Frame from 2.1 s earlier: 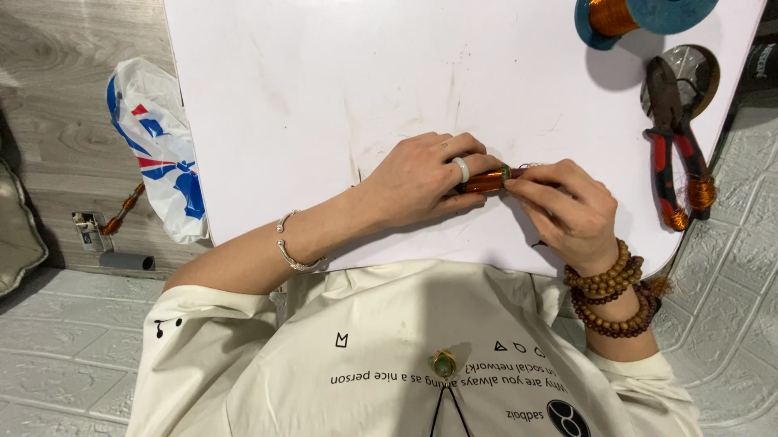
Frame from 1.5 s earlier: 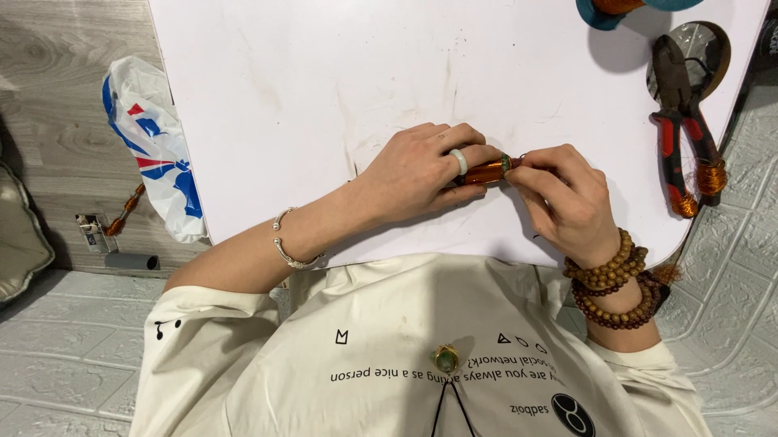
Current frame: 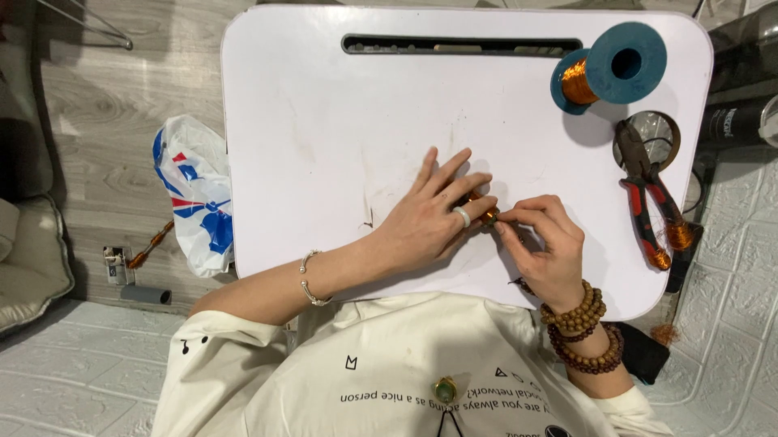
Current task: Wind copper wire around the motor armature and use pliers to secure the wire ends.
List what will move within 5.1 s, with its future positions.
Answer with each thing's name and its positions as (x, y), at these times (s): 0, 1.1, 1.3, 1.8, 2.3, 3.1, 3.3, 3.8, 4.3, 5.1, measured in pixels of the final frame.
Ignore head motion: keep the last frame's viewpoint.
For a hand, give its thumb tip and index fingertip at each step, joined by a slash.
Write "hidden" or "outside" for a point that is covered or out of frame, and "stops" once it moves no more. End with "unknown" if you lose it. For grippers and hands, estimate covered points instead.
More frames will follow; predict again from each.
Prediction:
copper-wound motor armature: (483, 212) (478, 195) (479, 195) (478, 200) (477, 192) (478, 194) (480, 193) (474, 195) (474, 199) (471, 205)
left hand: (478, 221)/(491, 199) (476, 222)/(494, 201) (476, 219)/(494, 200) (476, 204)/(496, 192) (478, 205)/(495, 192) (471, 206)/(493, 199) (474, 206)/(493, 197) (485, 213)/(494, 197) (483, 218)/(482, 200) (481, 229)/(474, 191)
right hand: (501, 221)/(503, 216) (484, 225)/(490, 217) (488, 225)/(491, 222) (494, 222)/(496, 217) (497, 217)/(496, 214) (495, 219)/(495, 218) (495, 219)/(495, 218) (497, 216)/(495, 214) (487, 228)/(494, 202) (506, 200)/(524, 163)

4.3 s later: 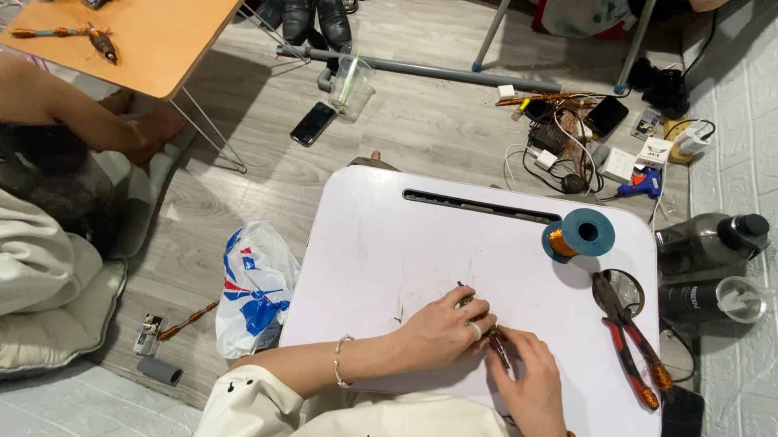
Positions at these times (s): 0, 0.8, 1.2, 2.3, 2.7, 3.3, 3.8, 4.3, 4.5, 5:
left hand: (488, 335)/(488, 319) (486, 343)/(481, 311) (478, 323)/(489, 292) (477, 326)/(487, 290) (474, 323)/(492, 297) (477, 326)/(492, 293) (477, 327)/(491, 291) (474, 332)/(490, 298) (474, 334)/(490, 300) (469, 329)/(492, 308)
right hand: (491, 351)/(498, 329) (507, 321)/(519, 292) (502, 321)/(509, 315) (499, 318)/(492, 318) (502, 324)/(499, 321) (501, 324)/(498, 323) (497, 321)/(493, 322) (496, 330)/(494, 330) (495, 332)/(493, 330) (495, 328)/(496, 322)

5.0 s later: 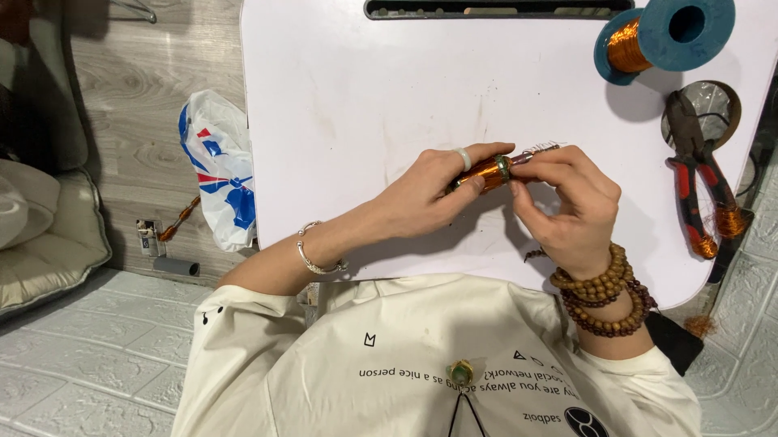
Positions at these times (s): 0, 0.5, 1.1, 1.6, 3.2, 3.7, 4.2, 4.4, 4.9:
copper-wound motor armature: (490, 174) (490, 171) (475, 160) (477, 164) (483, 178) (492, 177) (489, 182) (479, 176) (479, 173)
left hand: (477, 182)/(510, 147) (479, 180)/(508, 143) (484, 161)/(499, 118) (484, 171)/(497, 140) (492, 182)/(499, 163) (498, 182)/(505, 166) (493, 177)/(506, 164) (483, 170)/(487, 159) (482, 202)/(490, 147)
right hand: (514, 175)/(517, 167) (504, 173)/(513, 162) (492, 164)/(494, 148) (497, 161)/(494, 150) unknown

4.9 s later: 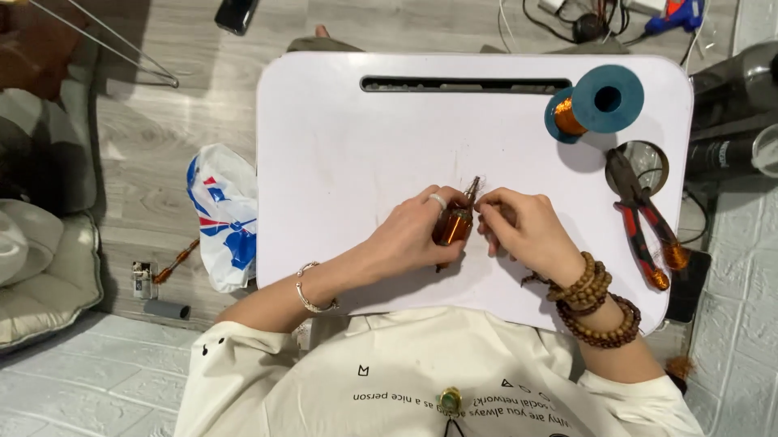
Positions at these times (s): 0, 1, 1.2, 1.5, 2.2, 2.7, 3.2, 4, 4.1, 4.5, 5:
copper-wound motor armature: (457, 225) (487, 210) (484, 211) (483, 218) (491, 223) (491, 224) (489, 229) (485, 234) stops
left hand: (461, 251)/(466, 202) (475, 218)/(480, 208) (472, 219)/(476, 212) (472, 226)/(472, 223) (476, 228)/(476, 222) (477, 227)/(474, 216) (473, 226)/(486, 220) (469, 234)/(477, 230) (468, 234)/(477, 230) (470, 232)/(477, 229) (460, 225)/(477, 223)
right hand: (482, 214)/(475, 215) (494, 220)/(464, 206) (492, 223)/(464, 206) (487, 228)/(462, 208) (488, 233)/(468, 228) (491, 231)/(471, 231) (493, 229)/(468, 235) (488, 238)/(460, 239) (488, 239)/(460, 239) (488, 243)/(458, 248) (483, 237)/(450, 224)

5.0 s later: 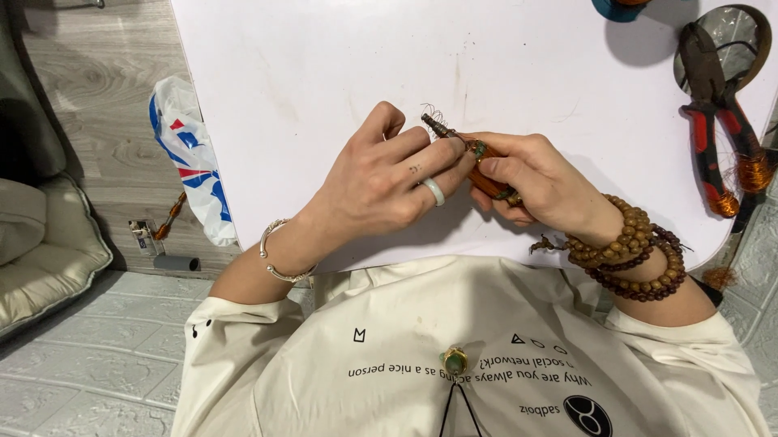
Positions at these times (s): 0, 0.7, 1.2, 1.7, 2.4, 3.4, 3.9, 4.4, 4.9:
copper-wound motor armature: (483, 164) (483, 150) (488, 140) (494, 141) (494, 150) (493, 153) (493, 152) (495, 149) (500, 151)
left hand: (446, 153)/(470, 147) (463, 159)/(468, 145) (462, 155)/(472, 146) (469, 159)/(472, 150) (474, 165)/(480, 151) (470, 164)/(476, 155) (473, 162)/(482, 151) (474, 168)/(483, 156) (483, 167)/(486, 161)
right hand: (482, 161)/(440, 147) (484, 152)/(452, 142) (490, 152)/(467, 143) (491, 156)/(476, 141) (496, 159)/(483, 164) (491, 156)/(483, 170) (503, 150)/(476, 159) (506, 155)/(479, 156) (503, 171)/(476, 159)

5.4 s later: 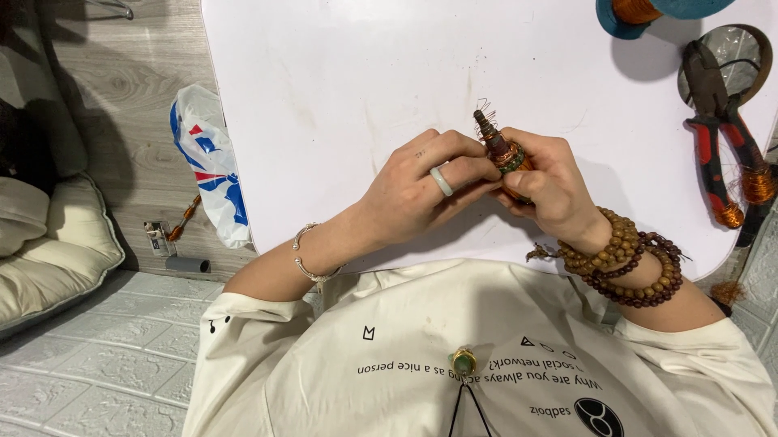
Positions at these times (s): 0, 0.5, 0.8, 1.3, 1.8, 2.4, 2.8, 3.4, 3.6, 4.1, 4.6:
copper-wound motor armature: (508, 160) (510, 161) (508, 165) (507, 156) (508, 154) (501, 157) (507, 156) (502, 161) (505, 161) (499, 155) (587, 52)
left hand: (494, 179)/(496, 171) (494, 180)/(495, 170) (493, 179)/(496, 171) (494, 178)/(497, 173) (492, 176)/(499, 166) (491, 171)/(487, 168) (490, 166)/(481, 167) (487, 176)/(483, 161) (485, 174)/(481, 138) (495, 168)/(509, 115) (571, 78)/outside
right hand: (510, 185)/(488, 181) (508, 190)/(485, 183) (517, 178)/(479, 169) (510, 176)/(485, 166) (511, 173)/(478, 152) (504, 174)/(476, 148) (504, 175)/(481, 155) (500, 177)/(477, 163) (505, 175)/(478, 159) (498, 167)/(471, 152) (597, 71)/(536, 25)

